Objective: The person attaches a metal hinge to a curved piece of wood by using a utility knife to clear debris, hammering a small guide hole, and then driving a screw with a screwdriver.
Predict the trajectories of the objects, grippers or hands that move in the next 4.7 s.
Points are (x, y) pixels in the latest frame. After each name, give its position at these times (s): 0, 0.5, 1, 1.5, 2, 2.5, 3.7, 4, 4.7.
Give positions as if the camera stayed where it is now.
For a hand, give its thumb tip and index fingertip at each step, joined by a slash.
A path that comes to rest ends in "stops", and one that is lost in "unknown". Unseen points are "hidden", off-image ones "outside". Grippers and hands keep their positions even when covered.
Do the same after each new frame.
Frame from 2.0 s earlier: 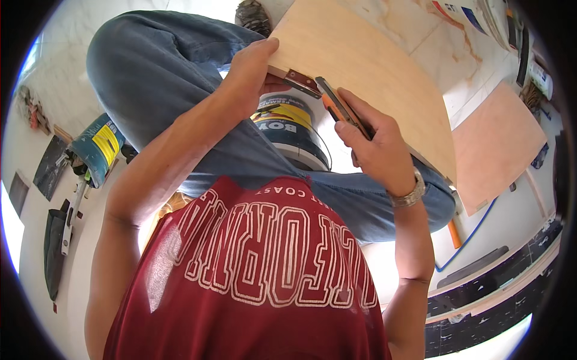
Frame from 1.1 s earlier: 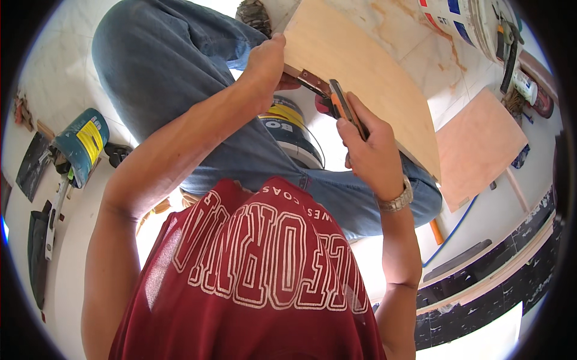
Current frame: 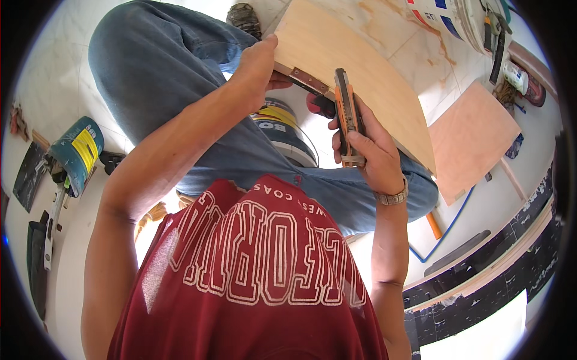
light plywood panel: (362, 72) (363, 74) (364, 76) (357, 74) (374, 38) (366, 21) (366, 16) (366, 18) (365, 25)
metal hinge: (309, 81) (308, 80) (306, 79) (306, 77) (300, 5) outside stops
orange and black utility knife: (347, 117) (338, 108) (341, 115) (371, 108) (379, 56) (340, 19) outside outside outside
right hand: (353, 130)/(345, 97) (354, 133)/(352, 94) (350, 139)/(346, 105) (376, 126)/(366, 112) (381, 65)/(374, 62) (341, 22)/(340, 25) outside stops

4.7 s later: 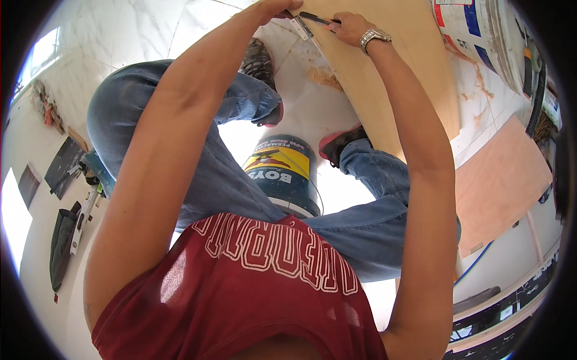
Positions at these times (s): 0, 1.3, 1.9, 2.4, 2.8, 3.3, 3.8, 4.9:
orange and black utility knife: (322, 21) (331, 22) (326, 21) (332, 28) (376, 43) (387, 60) (387, 63) (395, 88)
left hand: (304, 2)/(303, 0) outside (312, 0)/(309, 1) (309, 2)/(309, 2) (310, 9)/(313, 6) (309, 34)/(313, 24) (312, 35)/(321, 32) (320, 26)/(318, 24)
right hand: (329, 24)/(334, 24) (338, 29)/(344, 29) (334, 25)/(340, 27) (341, 34)/(347, 32) (376, 49)/(380, 52) (381, 46)/(376, 55) (382, 50)/(376, 59) (395, 71)/(386, 58)

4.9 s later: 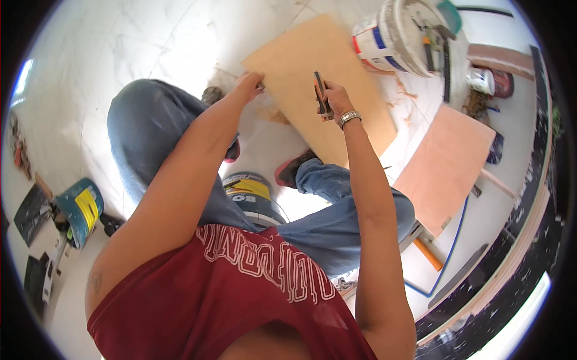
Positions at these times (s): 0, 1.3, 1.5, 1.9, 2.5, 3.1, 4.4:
light plywood panel: (323, 88) (363, 100) (369, 104) (376, 104) (360, 108) (356, 140) (342, 155)
metal hinge: hidden (302, 46) (316, 46) (314, 47) (301, 74) (296, 87) (269, 135)
orange and black utility knife: (322, 96) (416, 27) stops
black-handled claw hammer: (446, 61) (446, 61) (446, 61) (446, 61) (446, 61) (446, 61) (457, 69)
left hand: (263, 74)/(262, 72) (305, 52)/(290, 44) (314, 51)/(301, 45) (308, 41)/(311, 30) (293, 77)/(302, 64) (289, 85)/(301, 76) (269, 126)/(267, 115)
right hand: (325, 94)/(316, 87) (361, 57)/(363, 39) (352, 78)/(357, 60) (350, 73)/(355, 64) (336, 101)/(338, 87) (327, 121)/(331, 110) (441, 72)/(449, 80)

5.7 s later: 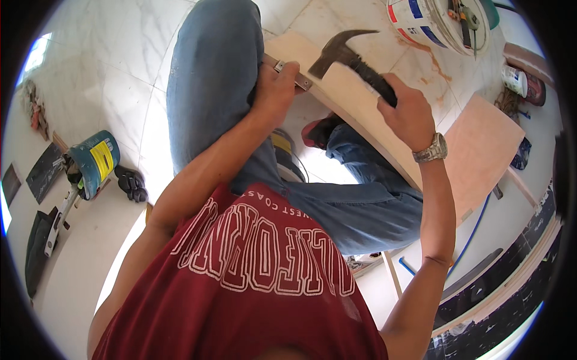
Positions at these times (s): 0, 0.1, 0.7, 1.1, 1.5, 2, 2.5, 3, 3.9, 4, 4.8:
light plywood panel: (356, 101) (355, 99) (375, 111) (348, 87) (354, 88) (353, 95) (357, 88) (390, 81) (366, 76) (362, 73) (371, 68)
metal hinge: (294, 75) (295, 74) (299, 70) (292, 63) (296, 65) (295, 73) (285, 69) hidden hidden hidden hidden
black-handled claw hammer: (363, 68) (378, 63) (379, 69) (357, 58) (363, 54) (343, 61) (375, 49) (492, 39) (484, 36) stops
left hand: (298, 63)/(303, 57) (301, 62)/(305, 57) (302, 62)/(300, 53) (321, 66)/(322, 59) (324, 68)/(326, 59) (322, 74)/(324, 64) (315, 75)/(318, 66) (341, 42)/(336, 31) outside outside outside
right hand: (384, 100)/(384, 80) (387, 100)/(388, 79) (380, 99)/(383, 88) (365, 89)/(371, 73) (368, 85)/(372, 64) (362, 87)/(362, 63) (382, 79)/(388, 61) (484, 48)/(485, 46) (458, 45)/(459, 44) (459, 43)/(462, 42) (479, 57)/(481, 52)

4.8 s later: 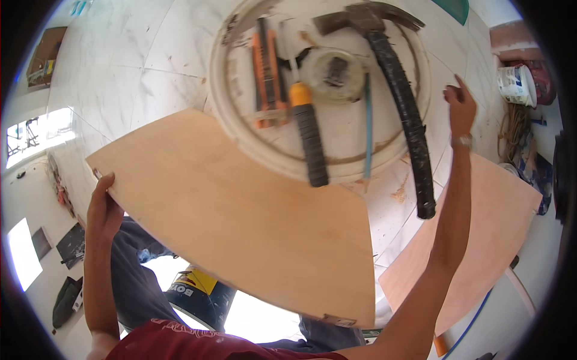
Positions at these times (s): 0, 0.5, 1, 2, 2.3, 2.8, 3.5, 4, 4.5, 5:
light plywood panel: (248, 220) (176, 211) (238, 219) (178, 276) (193, 290) (187, 283) (177, 277) stops
metal hinge: hidden hidden (140, 198) (147, 225) (162, 233) (164, 234) (161, 235) (164, 232) (155, 220) (157, 221)
yellow and black screwdriver: (303, 110) (303, 110) (303, 110) (215, 184) (109, 314) (103, 300) (93, 288) (108, 282) (98, 280) (96, 273)
left hand: (108, 172)/(119, 164) (135, 183)/(149, 173) (122, 200)/(118, 184) (141, 229)/(140, 220) (151, 234)/(153, 227) (154, 237)/(159, 234) (153, 231)/(150, 234) (154, 229)/(152, 230) (142, 214)/(139, 214) (144, 215)/(140, 214)
right hand: (451, 92)/(453, 79) (255, 272)/(254, 232) (298, 276)/(304, 255) (267, 213)/(311, 189) (129, 325)/(119, 311) (121, 308)/(112, 293) (110, 298)/(105, 293) (120, 287)/(116, 263) (111, 287)/(106, 269) (111, 279)/(103, 253)

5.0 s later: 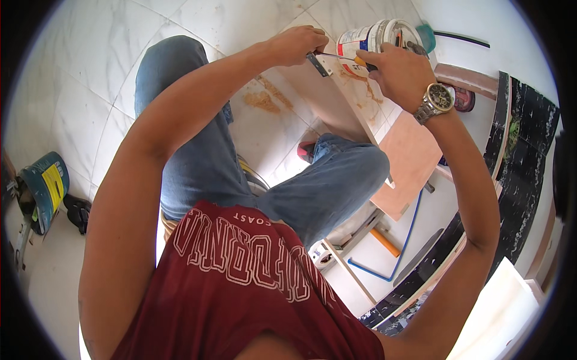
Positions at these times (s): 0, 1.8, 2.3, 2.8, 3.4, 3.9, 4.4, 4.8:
light plywood panel: (341, 103) (347, 106) (334, 126) (313, 78) (328, 89) (336, 91) (335, 92) (322, 76)
metal hinge: (318, 64) (319, 60) (292, 64) outside outside outside outside outside
yellow and black screwdriver: (362, 61) (439, 39) (462, 185) (420, 319) (383, 146) (381, 146) (382, 144) (380, 122)
left hand: (302, 54)/(314, 51) (303, 51)/(321, 51) (320, 113)/(333, 113) (313, 59)/(326, 59) (345, 103)/(358, 100) (371, 116)/(376, 115) (359, 111)/(391, 114) (351, 99)/(362, 96)
right hand: (374, 72)/(362, 54) (431, 56)/(425, 46) (400, 52)/(399, 57) (411, 318)/(409, 313) (381, 147)/(380, 139) (384, 139)/(380, 134) (376, 135)/(375, 132) (370, 118)/(371, 117)

